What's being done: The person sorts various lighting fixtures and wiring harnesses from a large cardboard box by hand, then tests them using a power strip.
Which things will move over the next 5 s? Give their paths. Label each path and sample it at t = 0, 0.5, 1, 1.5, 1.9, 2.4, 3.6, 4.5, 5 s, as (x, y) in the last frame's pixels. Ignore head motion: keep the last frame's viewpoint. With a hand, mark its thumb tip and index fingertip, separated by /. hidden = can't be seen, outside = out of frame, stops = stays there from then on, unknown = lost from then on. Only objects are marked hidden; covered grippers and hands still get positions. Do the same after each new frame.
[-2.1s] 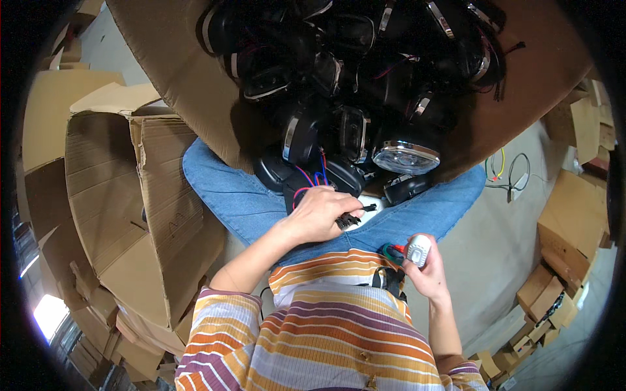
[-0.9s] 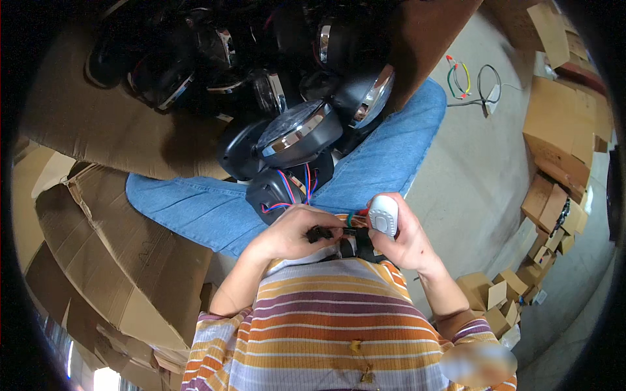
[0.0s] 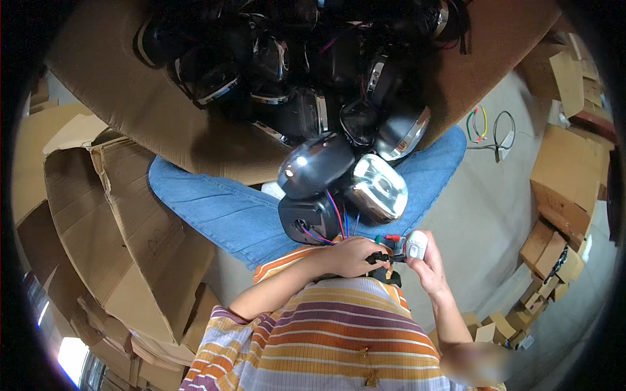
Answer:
white tester switch with wires: (416, 245) (412, 243) (414, 240) (404, 237) (400, 237) (390, 239) (388, 219) (392, 223) (386, 224)
bunch of black wired headlights: (331, 188) (329, 185) (306, 178) (257, 142) (236, 127) (226, 132) (270, 152) (303, 166) (302, 163)
left hand: (384, 266)/(389, 263) (384, 265)/(386, 260) (269, 171)/(298, 167) (186, 63)/(197, 58) (192, 68)/(196, 60) (194, 107)/(196, 98) (332, 222)/(344, 208) (348, 252)/(360, 220) (341, 240)/(358, 219)
right hand: (409, 262)/(409, 238) (408, 250)/(406, 238) (407, 252)/(409, 233) (397, 247)/(400, 226) (389, 251)/(392, 231) (383, 252)/(385, 229) (379, 236)/(380, 214) stops

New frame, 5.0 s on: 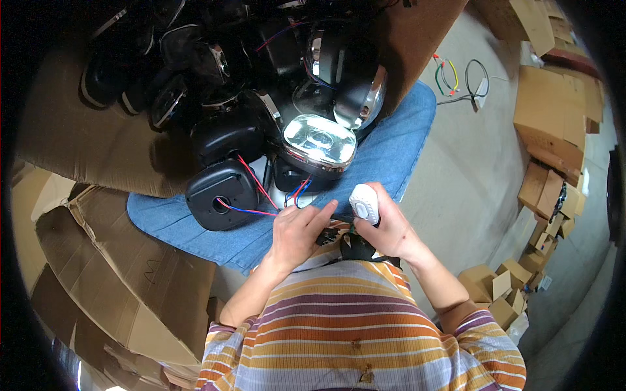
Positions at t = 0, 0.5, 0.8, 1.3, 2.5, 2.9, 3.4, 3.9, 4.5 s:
white tester switch with wires: (364, 203) (363, 198) (355, 198) (390, 183) (378, 189) (426, 146) (382, 127) (336, 166) (353, 172)
bunch of black wired headlights: (264, 161) (263, 161) (263, 160) (274, 166) (286, 163) (291, 164) (289, 165) (275, 160) (276, 156)
left hand: (323, 229)/(334, 204) (331, 236)/(334, 204) (327, 224)/(335, 201) (279, 103)/(295, 108) (307, 83)/(309, 87) (324, 129)/(323, 126) (324, 133)/(324, 121) (302, 131)/(302, 118) (231, 199)/(237, 198)
right hand: (360, 221)/(357, 197) (358, 213)/(357, 192) (351, 206)/(351, 194) (391, 179)/(378, 176) (377, 190)/(367, 185) (433, 138)/(416, 126) (382, 123)/(372, 115) (331, 171)/(332, 152) (344, 179)/(351, 138)

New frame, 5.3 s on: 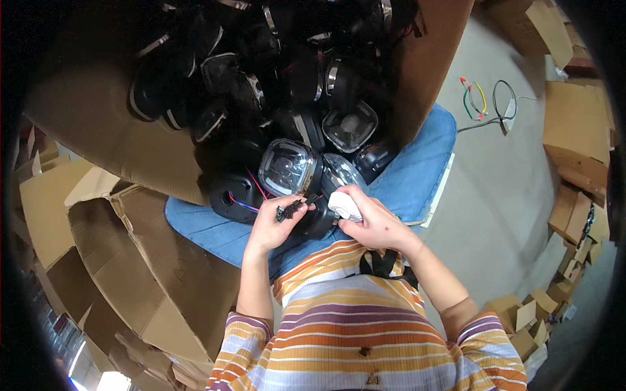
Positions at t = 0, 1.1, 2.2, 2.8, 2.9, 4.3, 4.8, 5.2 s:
white tester switch with wires: (344, 206) (349, 209) (418, 198) (392, 212) (392, 212) (423, 211) (424, 207) (424, 203)
bunch of black wired headlights: (286, 184) (283, 183) (277, 209) (106, 253) (115, 247) hidden hidden hidden
bunch of black wired headlights: hidden hidden hidden hidden hidden (290, 91) (323, 209) (325, 210)
left hand: (305, 207)/(308, 202) (321, 232)/(328, 225) (192, 260)/(188, 239) (66, 275)/(67, 271) (90, 253)/(93, 253) (353, 162)/(354, 159) (392, 209)/(395, 210) (392, 216)/(397, 219)
right hand: (343, 222)/(337, 193) (348, 227)/(343, 199) (418, 196)/(406, 188) (386, 220)/(384, 201) (385, 221)/(384, 200) (415, 223)/(418, 200) stops

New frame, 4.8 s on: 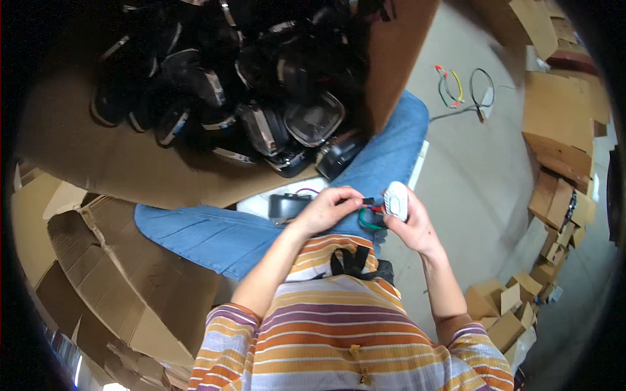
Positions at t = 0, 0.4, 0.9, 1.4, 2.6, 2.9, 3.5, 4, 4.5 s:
white tester switch with wires: (395, 201) (395, 197) (389, 198) (391, 163) (423, 216) (424, 212) (414, 210) stops
bunch of black wired headlights: (290, 206) (292, 208) (290, 208) (294, 212) (296, 193) (297, 189) (300, 186) (297, 188) (286, 184)
left hand: (361, 204)/(365, 204) (362, 212)/(367, 214) (360, 211)/(365, 211) (365, 178)/(369, 177) (351, 136)/(348, 132) (338, 157)/(332, 154) (357, 163)/(360, 156) (272, 185)/(272, 180) (323, 186)/(319, 184)
right hand: (387, 218)/(384, 196) (389, 216)/(385, 194) (385, 215)/(383, 195) (386, 177)/(382, 161) (419, 224)/(423, 207) (419, 219)/(424, 200) (407, 217)/(411, 201) (406, 223)/(410, 206) (403, 220)/(408, 203)

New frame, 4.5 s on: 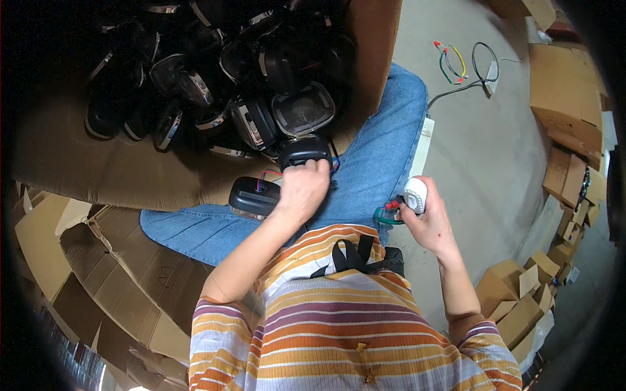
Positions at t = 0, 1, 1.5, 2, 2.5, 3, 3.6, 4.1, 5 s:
white tester switch with wires: (415, 195) (413, 193) (410, 194) (405, 200) (425, 207) (424, 201) (415, 191) (413, 187) (406, 185)
bunch of black wired headlights: (282, 176) (271, 187) (224, 182) (237, 190) (286, 196) (282, 77) (318, 142) (320, 149) (321, 149)
left hand: (320, 175)/(316, 173) (283, 183)/(281, 169) (163, 235)/(179, 210) (343, 207)/(346, 195) (363, 213)/(369, 204) (343, 196)/(353, 167) (369, 191)/(377, 179) (363, 197)/(377, 181) (361, 201)/(382, 182)
right hand: (405, 204)/(409, 185) (402, 204)/(405, 183) (398, 204)/(399, 190) (395, 214)/(396, 199) (416, 222)/(417, 208) (416, 217)/(416, 201) (403, 204)/(405, 190) (399, 202)/(400, 183) (397, 200)/(398, 180)

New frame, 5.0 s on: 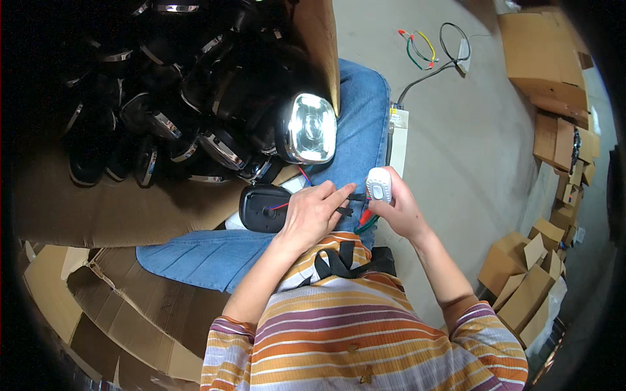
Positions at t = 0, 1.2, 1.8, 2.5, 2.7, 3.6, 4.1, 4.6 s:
white tester switch with wires: (379, 186) (383, 186) (393, 195) (391, 190) (382, 193) (367, 185) (372, 183) (362, 178)
bunch of black wired headlights: (289, 164) (280, 199) (273, 179) (259, 165) (257, 167) (260, 162) (255, 165) (253, 166)
left hand: (337, 208)/(353, 186) (265, 150)/(285, 157) (269, 115)/(268, 115) (288, 188)/(305, 154) (290, 195)/(311, 159) (309, 204)/(323, 181) (324, 206)/(330, 185) (322, 209)/(329, 183)
right hand: (371, 202)/(369, 182) (373, 198)/(372, 187) (384, 206)/(382, 188) (379, 205)/(379, 185) (371, 208)/(371, 184) (356, 203)/(355, 182) (362, 198)/(362, 174) (356, 184)/(355, 177)

